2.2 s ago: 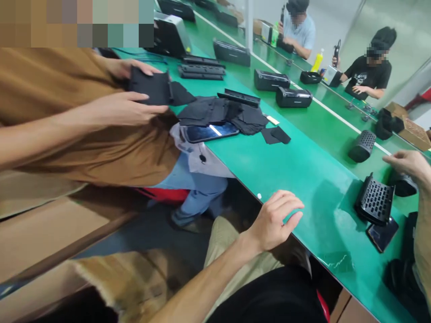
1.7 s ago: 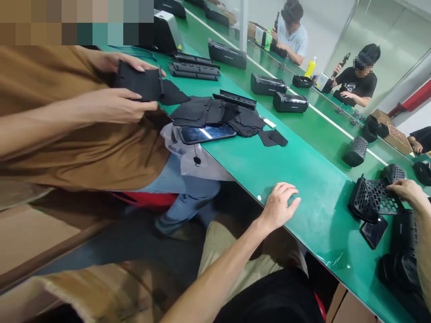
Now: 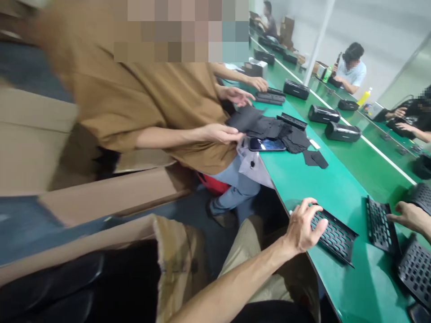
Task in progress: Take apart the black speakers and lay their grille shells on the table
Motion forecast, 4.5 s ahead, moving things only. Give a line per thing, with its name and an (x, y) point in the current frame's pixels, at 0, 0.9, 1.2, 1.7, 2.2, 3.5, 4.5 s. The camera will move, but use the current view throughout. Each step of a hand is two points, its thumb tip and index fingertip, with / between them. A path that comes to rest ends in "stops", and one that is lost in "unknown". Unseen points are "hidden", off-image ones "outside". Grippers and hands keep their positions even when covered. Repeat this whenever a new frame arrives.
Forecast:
fabric-lined black grille shell: hidden (288, 174) (288, 174) (279, 189) (277, 219) (273, 240) (270, 227)
left hand: (326, 222)/(322, 212) (319, 219)/(320, 220) (315, 216)/(316, 217) (261, 200)/(266, 189) (252, 224)/(259, 199) (248, 222)/(250, 225) (246, 217)/(256, 214)

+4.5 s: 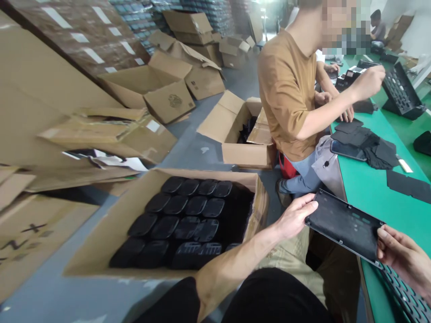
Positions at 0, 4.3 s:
left hand: (322, 204)/(325, 206) (336, 229)/(354, 203)

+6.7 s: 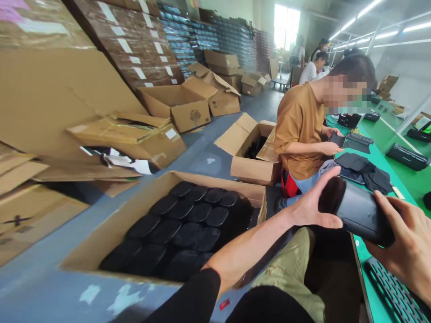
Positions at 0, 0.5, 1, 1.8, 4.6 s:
black speaker: (357, 211) (351, 220) (363, 224) (365, 229) hidden
fabric-lined black grille shell: hidden hidden hidden (361, 198) (353, 216)
left hand: (334, 222)/(336, 172) (341, 247)/(344, 188) (327, 226)/(331, 185) (337, 215)/(338, 191) (331, 194)/(333, 206)
right hand: (368, 230)/(380, 195) (363, 236)/(366, 202) (387, 260)/(402, 218) (394, 249)/(397, 226) (375, 219)/(377, 220)

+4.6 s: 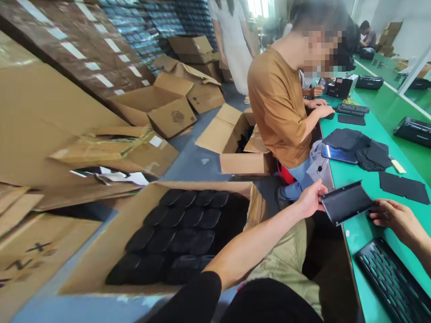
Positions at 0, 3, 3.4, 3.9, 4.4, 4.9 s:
black speaker: hidden (340, 211) (333, 200) (335, 195) (362, 216) (364, 207)
left hand: (322, 180)/(325, 193) (308, 211)/(328, 190) (303, 198)/(315, 175) (308, 196)/(316, 172) (302, 183)/(308, 142) (304, 198)/(321, 145)
right hand: (373, 202)/(375, 202) (336, 232)/(365, 181) (344, 250)/(387, 181) (338, 236)/(383, 198) (373, 264)/(420, 213) (388, 256)/outside

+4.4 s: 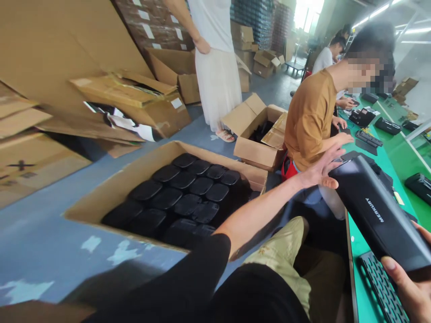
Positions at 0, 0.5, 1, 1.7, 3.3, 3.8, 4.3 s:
black speaker: (380, 215) (386, 208) (391, 207) (387, 223) (385, 225) hidden hidden
left hand: (342, 180)/(348, 152) (352, 187)/(366, 157) (346, 183)/(355, 175) (353, 220)/(360, 175) (356, 193)/(356, 173) (289, 188)/(282, 187) (345, 226)/(342, 228)
right hand: (382, 251)/(419, 227) (393, 249)/(428, 222) (396, 242)/outside (398, 253)/outside (404, 259)/(406, 226) unknown

